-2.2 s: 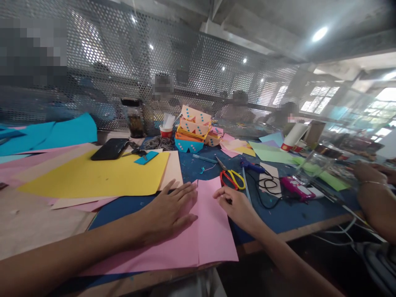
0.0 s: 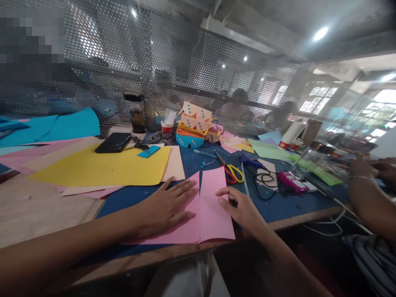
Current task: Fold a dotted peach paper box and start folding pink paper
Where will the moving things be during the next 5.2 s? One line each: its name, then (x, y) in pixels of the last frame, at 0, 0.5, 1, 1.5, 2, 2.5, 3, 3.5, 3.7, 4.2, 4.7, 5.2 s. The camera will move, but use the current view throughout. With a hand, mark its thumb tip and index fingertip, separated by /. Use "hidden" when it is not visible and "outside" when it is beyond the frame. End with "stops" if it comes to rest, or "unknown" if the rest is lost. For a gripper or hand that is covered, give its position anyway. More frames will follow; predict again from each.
pink paper folded into a triangle: (178, 223) (182, 214) (182, 213) (183, 209) (184, 207) (183, 206) (183, 203) stops
pink rectangular paper strip: (215, 204) (217, 201) (217, 202) (218, 197) (219, 199) (219, 198) (220, 199) (220, 200) stops
left hand: (193, 215)/(202, 190) (192, 226)/(205, 195) (193, 226)/(204, 196) (195, 233)/(208, 200) (194, 235)/(206, 201) (194, 236)/(206, 212) (190, 250)/(204, 214) (190, 258)/(209, 216) (189, 259)/(209, 218) (188, 265)/(209, 221) (189, 266)/(210, 223) (189, 267)/(210, 228)
right hand: (221, 200)/(216, 196) (222, 194)/(219, 193) (224, 198)/(219, 197) (224, 198)/(220, 197) (227, 203)/(221, 201) (228, 204)/(224, 203) (229, 206)/(223, 205) (230, 205)/(225, 203) (231, 209)/(223, 206) (231, 209)/(224, 206) (231, 215)/(224, 210) (232, 217)/(224, 212)

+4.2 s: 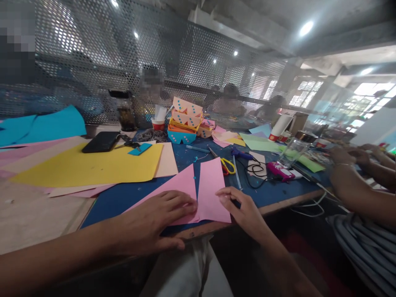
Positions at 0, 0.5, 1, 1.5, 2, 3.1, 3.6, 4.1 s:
pink paper folded into a triangle: (176, 194) (175, 194) (175, 196) (176, 196) (177, 197) (181, 200) (183, 194) (181, 207)
pink rectangular paper strip: (213, 190) (214, 191) (214, 191) (214, 192) (215, 189) (230, 113) (221, 133) (225, 130)
left hand: (183, 251)/(202, 211) (184, 252)/(202, 212) (184, 253)/(203, 217) (184, 250)/(203, 219) (183, 221)/(196, 201) (178, 203)/(189, 195) (177, 206)/(189, 194) (178, 199)/(188, 195)
right hand: (222, 198)/(216, 196) (223, 204)/(216, 200) (224, 206)/(216, 202) (226, 208)/(217, 205) (224, 204)/(218, 201) (235, 113)/(232, 112) (221, 131)/(224, 129) (192, 163)/(189, 164)

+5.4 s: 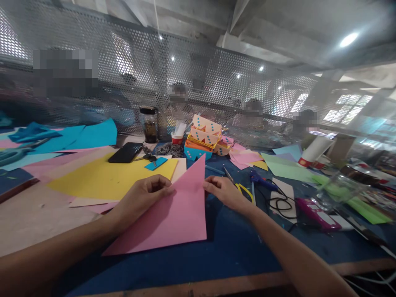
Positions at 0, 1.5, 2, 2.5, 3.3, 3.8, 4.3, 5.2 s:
pink paper folded into a triangle: (175, 216) (200, 179) (200, 178) (198, 180) (194, 184) (192, 181) (190, 173) (220, 203)
left hand: (176, 188)/(170, 191) (171, 184)/(168, 184) (176, 194)/(177, 192) (183, 203)/(181, 198) (182, 211)/(174, 208) (181, 202)/(176, 202) (178, 191)/(175, 196) (162, 196)/(172, 193)
right hand: (202, 184)/(202, 189) (221, 166)/(223, 177) (222, 167)/(224, 178) (223, 168)/(223, 180) (221, 166)/(224, 180) (215, 173)/(213, 177) (217, 171)/(221, 182) (212, 178)/(207, 175)

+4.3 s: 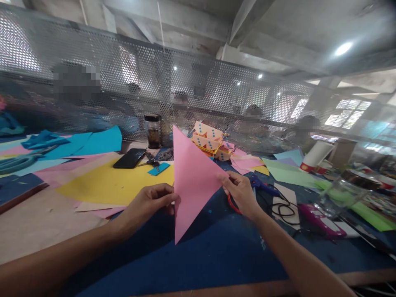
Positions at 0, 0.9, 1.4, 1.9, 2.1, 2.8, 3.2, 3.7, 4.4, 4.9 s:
pink paper folded into a triangle: (192, 178) (222, 207) (195, 227) (187, 220) (183, 219) (184, 216) (182, 216) (183, 216) (186, 222) (188, 221)
left hand: (181, 196)/(178, 200) (165, 200)/(175, 198) (161, 238)/(174, 238) (168, 237)/(170, 240) (167, 239)/(169, 244) (167, 237)/(168, 249) (169, 238)/(171, 248) (169, 238)/(170, 247) (166, 242)/(168, 249) (169, 241)/(168, 246)
right hand: (218, 176)/(223, 187) (214, 182)/(208, 180) (214, 185)/(209, 184) (189, 246)/(190, 237) (188, 252)/(189, 241) (187, 251)/(190, 244) (188, 248)/(191, 243) (186, 253)/(192, 243) (195, 248)/(196, 247) (201, 248)/(202, 249)

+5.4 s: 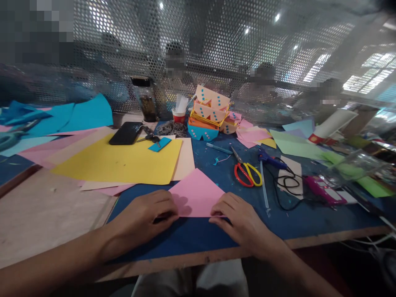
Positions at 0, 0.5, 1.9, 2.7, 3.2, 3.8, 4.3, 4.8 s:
left hand: (177, 214)/(177, 219) (171, 214)/(173, 220) (152, 216)/(155, 217) (154, 214)/(155, 213) (156, 214)/(156, 210) (155, 214)/(155, 210) unknown
right hand: (211, 219)/(213, 216) (214, 214)/(214, 215) (224, 213)/(224, 216) (231, 210)/(233, 213) (234, 208)/(237, 212) (238, 208)/(240, 212) stops

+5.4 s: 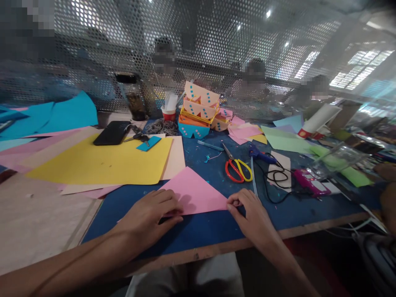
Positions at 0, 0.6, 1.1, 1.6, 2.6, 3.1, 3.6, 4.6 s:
left hand: (181, 215)/(182, 215) (183, 209)/(181, 214) (182, 211)/(179, 215) (181, 207)/(177, 212) (179, 208)/(175, 211) (185, 207)/(178, 210) stops
right hand: (231, 204)/(229, 206) (221, 205)/(221, 207) (197, 209)/(199, 212) (198, 208)/(199, 211) (201, 207)/(200, 208) (201, 207)/(200, 209) (207, 208)/(205, 209) (227, 207)/(226, 208)

